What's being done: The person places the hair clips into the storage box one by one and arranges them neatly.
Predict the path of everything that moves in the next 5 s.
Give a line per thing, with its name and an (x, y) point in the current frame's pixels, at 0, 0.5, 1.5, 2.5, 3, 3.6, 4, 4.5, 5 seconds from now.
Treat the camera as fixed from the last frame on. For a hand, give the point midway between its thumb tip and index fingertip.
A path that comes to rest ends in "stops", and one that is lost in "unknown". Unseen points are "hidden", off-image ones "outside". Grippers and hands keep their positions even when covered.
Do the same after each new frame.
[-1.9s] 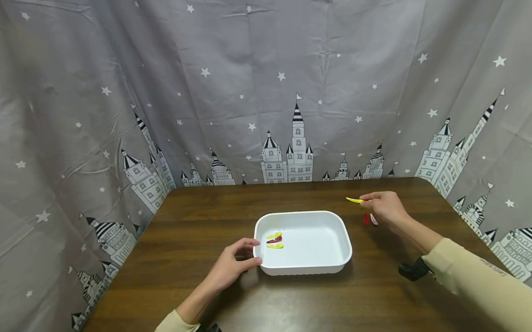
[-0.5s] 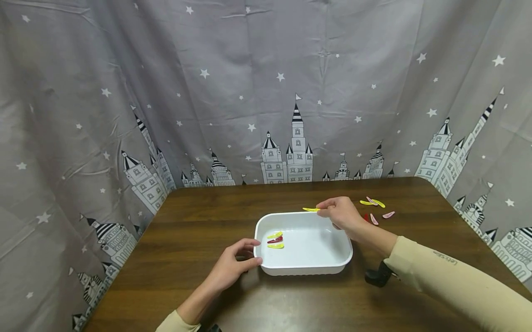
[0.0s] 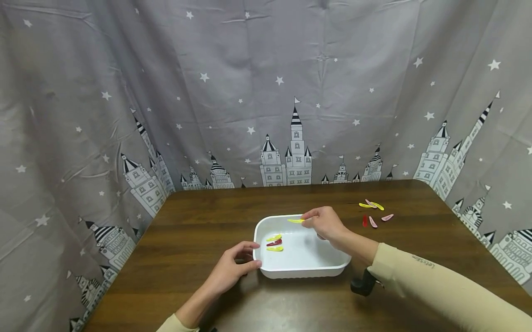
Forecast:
yellow hair clip: (296, 221) (283, 231) (276, 248) (276, 254) stops
right hand: (292, 221) (279, 231) (272, 247) (272, 253) (271, 253) (272, 244) (285, 229) (305, 212) (328, 201)

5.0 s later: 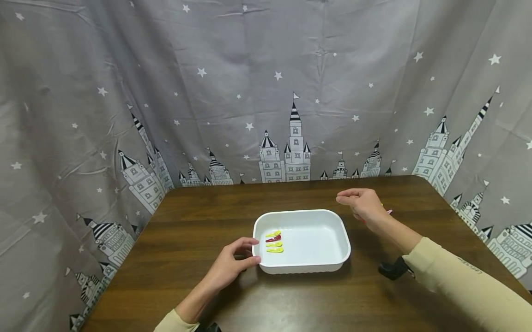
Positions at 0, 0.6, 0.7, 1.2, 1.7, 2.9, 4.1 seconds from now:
right hand: (327, 198) (348, 193) (350, 194) (369, 197) (378, 204) (374, 211) (377, 216)

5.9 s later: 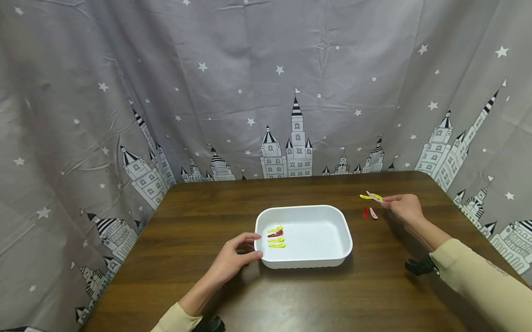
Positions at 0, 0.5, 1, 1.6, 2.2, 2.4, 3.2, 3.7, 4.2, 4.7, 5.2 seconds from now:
pink hair clip: (378, 200) (363, 196) (342, 197) (318, 203) (303, 211) (296, 217) (283, 233) (278, 241) (279, 246) stops
right hand: (371, 202) (356, 199) (338, 199) (314, 204) (297, 212) (291, 218) (278, 233) (274, 241) (274, 246) (275, 250) (276, 251)

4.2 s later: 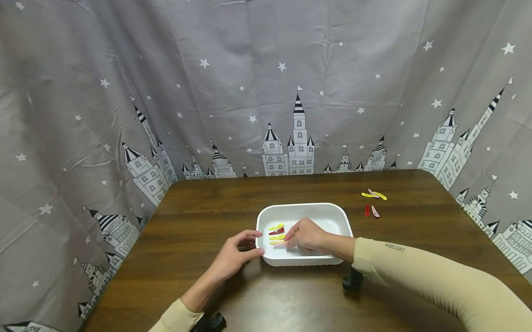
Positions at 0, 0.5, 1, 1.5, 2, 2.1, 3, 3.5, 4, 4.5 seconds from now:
right hand: (276, 244) (276, 248) (277, 248) (278, 250) (278, 249) (279, 249) (278, 248) (279, 248) (279, 247) (287, 232)

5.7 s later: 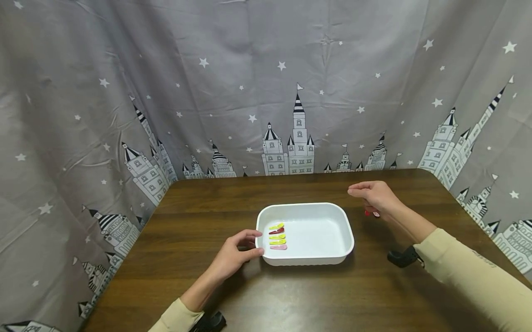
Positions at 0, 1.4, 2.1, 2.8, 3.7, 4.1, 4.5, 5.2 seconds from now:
pink hair clip: (376, 214) (376, 214) (374, 211) (375, 211) (373, 212) (373, 210) (370, 205) (354, 197)
right hand: (338, 191) (367, 207) (365, 212) (364, 216) (366, 215) (367, 214) (365, 208) (349, 200)

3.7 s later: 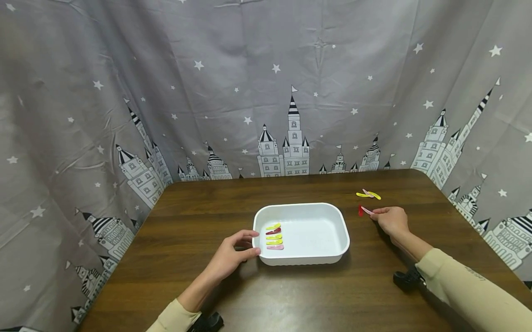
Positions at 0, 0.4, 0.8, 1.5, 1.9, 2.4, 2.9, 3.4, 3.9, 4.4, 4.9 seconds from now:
pink hair clip: (367, 211) (368, 210) (364, 204) (349, 197) (337, 197) (321, 197) (305, 201) (295, 210) (288, 219) (287, 223) (288, 225)
right hand: (361, 215) (361, 214) (359, 208) (344, 201) (333, 198) (317, 199) (301, 203) (290, 211) (285, 220) (284, 224) (283, 226)

